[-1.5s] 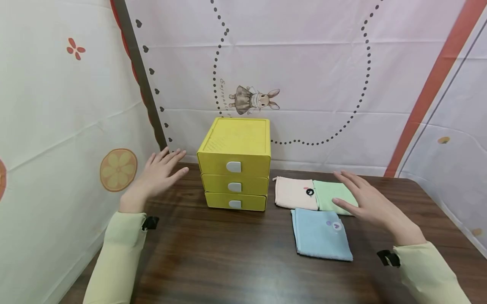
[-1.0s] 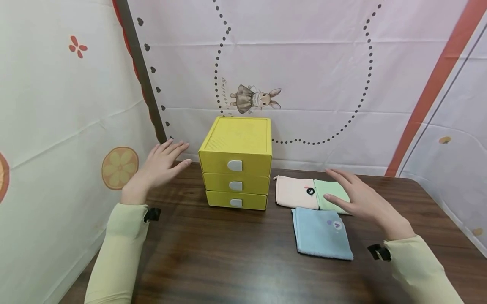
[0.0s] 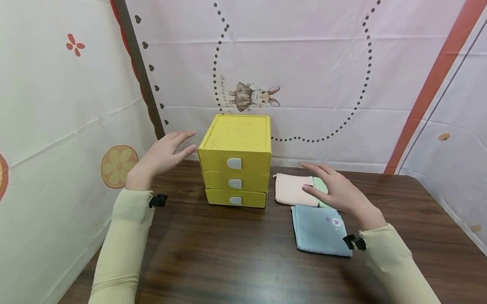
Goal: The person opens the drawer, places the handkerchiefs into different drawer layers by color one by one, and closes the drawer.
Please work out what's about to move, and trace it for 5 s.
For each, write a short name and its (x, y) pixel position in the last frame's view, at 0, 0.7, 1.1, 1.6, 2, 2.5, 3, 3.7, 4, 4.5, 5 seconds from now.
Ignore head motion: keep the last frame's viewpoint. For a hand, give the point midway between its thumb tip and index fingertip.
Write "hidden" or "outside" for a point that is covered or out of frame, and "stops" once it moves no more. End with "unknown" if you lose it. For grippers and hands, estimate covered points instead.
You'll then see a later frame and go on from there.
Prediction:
right hand: (301, 177) (284, 178) (272, 179) (264, 179) (256, 175) (249, 172) (243, 171) (239, 170) stops

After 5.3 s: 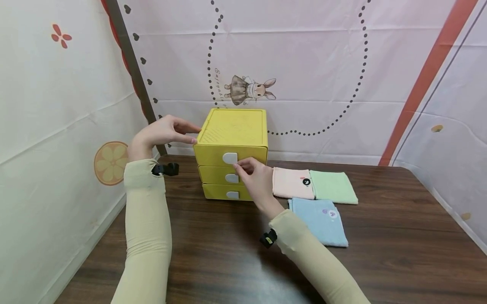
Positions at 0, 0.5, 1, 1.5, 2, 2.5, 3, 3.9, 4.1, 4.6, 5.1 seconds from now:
yellow plastic drawer with white handle: (231, 156) (230, 159) (230, 161) (229, 163) (227, 165) (226, 168) (225, 171) (224, 175) (224, 176) (223, 179) (223, 181)
right hand: (232, 165) (231, 169) (232, 174) (230, 177) (228, 181) (228, 185) (226, 192) (225, 201) (225, 203) (224, 208) (223, 214)

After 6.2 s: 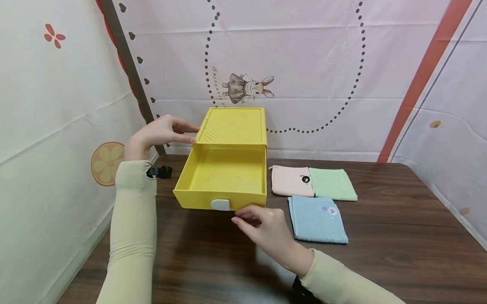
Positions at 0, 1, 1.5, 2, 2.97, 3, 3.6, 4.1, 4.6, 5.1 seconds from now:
right hand: (231, 219) (260, 224) (275, 217) (291, 214) (311, 212) (312, 212) (322, 213) (328, 218) stops

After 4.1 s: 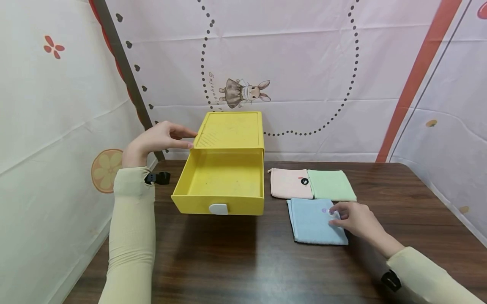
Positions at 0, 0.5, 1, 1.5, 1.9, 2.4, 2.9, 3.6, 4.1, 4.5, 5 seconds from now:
folded light blue handkerchief: (317, 222) (317, 222) (315, 222) (314, 221) (313, 220) (312, 219) (311, 216) (312, 208) (311, 199) (309, 190) (309, 181)
right hand: (327, 220) (328, 222) (327, 222) (325, 220) (323, 217) (321, 212) (320, 206) (321, 196) (321, 185) (321, 179) (322, 169)

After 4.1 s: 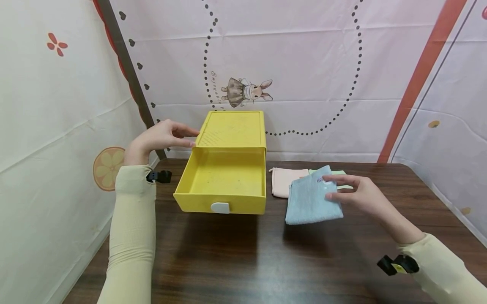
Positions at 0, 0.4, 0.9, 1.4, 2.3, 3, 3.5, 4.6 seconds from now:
folded light blue handkerchief: (314, 198) (312, 190) (312, 181) (310, 170) (304, 157) (288, 154) (272, 156) (250, 163)
right hand: (323, 185) (323, 179) (324, 169) (326, 158) (320, 143) (300, 141) (283, 143) (255, 150)

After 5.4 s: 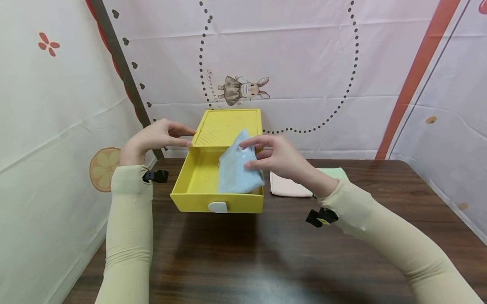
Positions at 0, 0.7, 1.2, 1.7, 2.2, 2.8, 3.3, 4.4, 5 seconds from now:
folded light blue handkerchief: (240, 167) (236, 171) (233, 173) (228, 174) (226, 176) (222, 175) stops
right hand: (238, 158) (238, 162) (239, 165) (236, 167) (238, 173) (235, 171) (235, 172) (239, 166) (239, 161)

